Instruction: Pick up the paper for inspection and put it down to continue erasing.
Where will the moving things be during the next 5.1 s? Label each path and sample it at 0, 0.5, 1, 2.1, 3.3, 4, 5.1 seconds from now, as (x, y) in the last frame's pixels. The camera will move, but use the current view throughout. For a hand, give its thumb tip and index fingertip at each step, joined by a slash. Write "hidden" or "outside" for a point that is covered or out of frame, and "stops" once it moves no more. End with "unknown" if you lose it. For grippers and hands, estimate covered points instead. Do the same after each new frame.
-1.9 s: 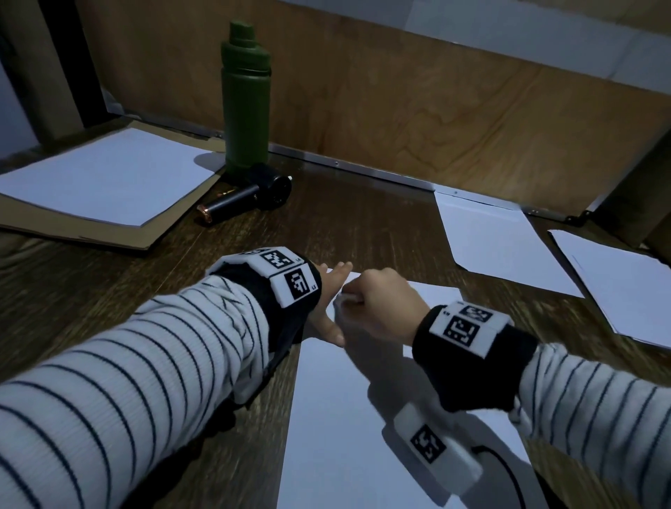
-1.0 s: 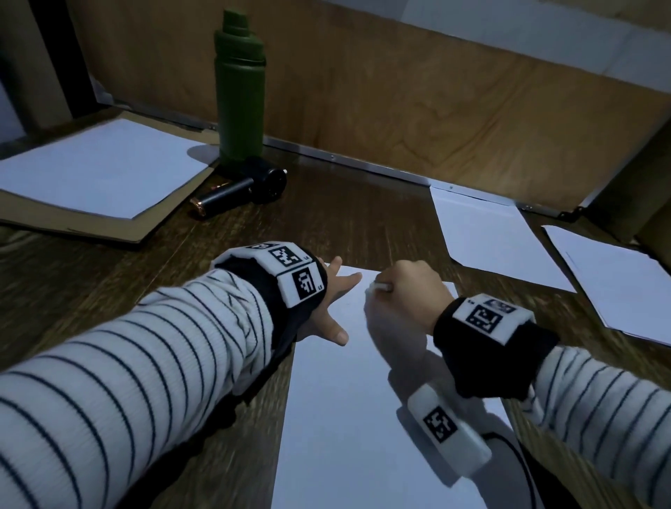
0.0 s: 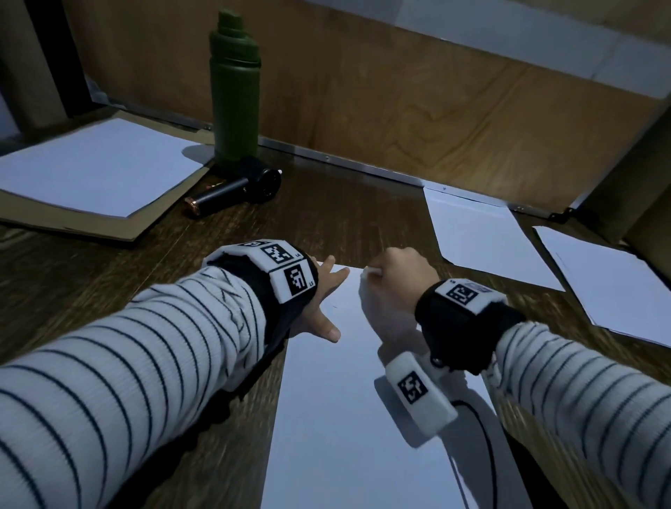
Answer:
white eraser: (371, 272) (361, 302) (377, 291) (378, 285) (362, 274) (360, 271) (466, 301)
left hand: (337, 350)/(345, 265) (340, 343)/(351, 270) (340, 344)/(350, 269) (341, 346)/(350, 270) (354, 358)/(339, 261) (354, 350)/(340, 253) (329, 289)/(348, 261)
right hand: (367, 270)/(369, 284) (353, 300)/(374, 323) (374, 289)/(395, 306) (376, 283)/(394, 303) (358, 271)/(360, 295) (354, 270)/(353, 280) (470, 289)/(458, 310)

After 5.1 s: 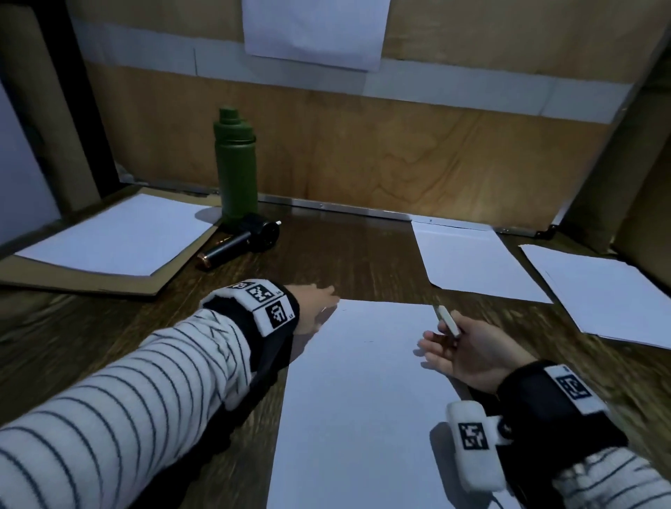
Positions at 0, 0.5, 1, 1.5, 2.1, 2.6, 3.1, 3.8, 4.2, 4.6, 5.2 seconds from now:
left hand: (325, 321)/(341, 295) (436, 446)/(446, 385) (434, 370)/(427, 323) (382, 342)/(348, 292) (403, 342)/(385, 305) (431, 348)/(431, 326) (413, 346)/(408, 317) (416, 437)/(411, 375) (390, 399)/(385, 348) (352, 344)/(331, 304) (286, 321)/(268, 306)
right hand: (452, 309)/(440, 328) (455, 313)/(445, 335) (458, 313)/(450, 335) stops

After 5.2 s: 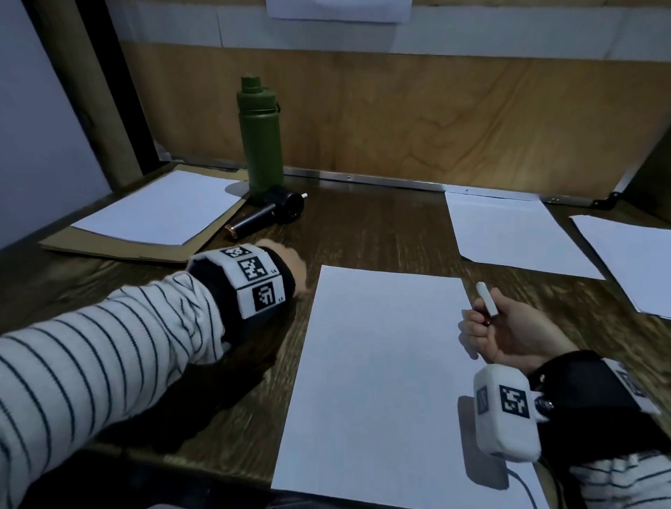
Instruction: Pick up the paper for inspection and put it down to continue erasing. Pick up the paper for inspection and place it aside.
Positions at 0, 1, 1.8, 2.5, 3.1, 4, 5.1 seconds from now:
white paper sheet: (396, 370) (388, 377) (414, 164) (398, 218) (393, 225) (377, 182) (168, 156)
white eraser: (486, 299) (484, 283) (607, 151) (514, 228) (504, 235) (379, 292) (284, 245)
left hand: (304, 289)/(288, 274) (321, 356)/(329, 293) (315, 175)/(331, 163) (318, 200)/(330, 194) (317, 161)/(299, 153) (304, 174)/(325, 164) (123, 188)/(134, 179)
right hand: (490, 287)/(479, 308) (456, 309)/(479, 320) (526, 166)/(569, 169) (483, 240)/(481, 247) (467, 244)/(469, 247) (357, 306)/(363, 329) (312, 227)/(320, 237)

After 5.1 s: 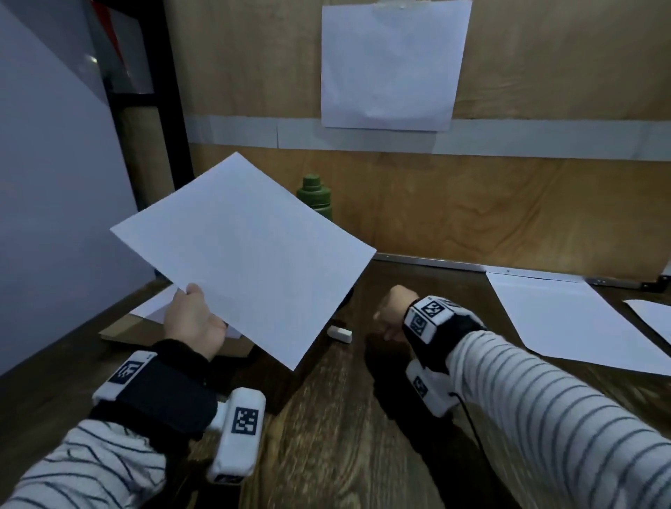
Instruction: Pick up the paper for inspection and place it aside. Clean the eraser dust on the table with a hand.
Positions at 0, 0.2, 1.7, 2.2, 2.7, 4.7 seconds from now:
white paper sheet: (250, 257) (312, 270) hidden hidden (562, 320) (562, 320)
left hand: (198, 285)/(212, 276) (253, 280)/(264, 267) unknown
right hand: (371, 317)/(380, 327) (432, 255)/(413, 286) unknown

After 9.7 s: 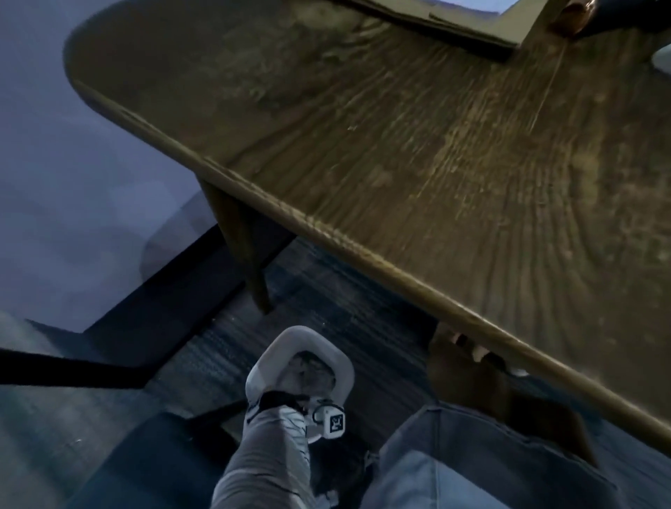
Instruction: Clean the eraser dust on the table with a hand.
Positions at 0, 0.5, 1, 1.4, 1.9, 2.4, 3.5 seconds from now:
white plastic trash bin: hidden hidden (333, 323) (342, 364) (337, 400) (345, 412) (328, 405)

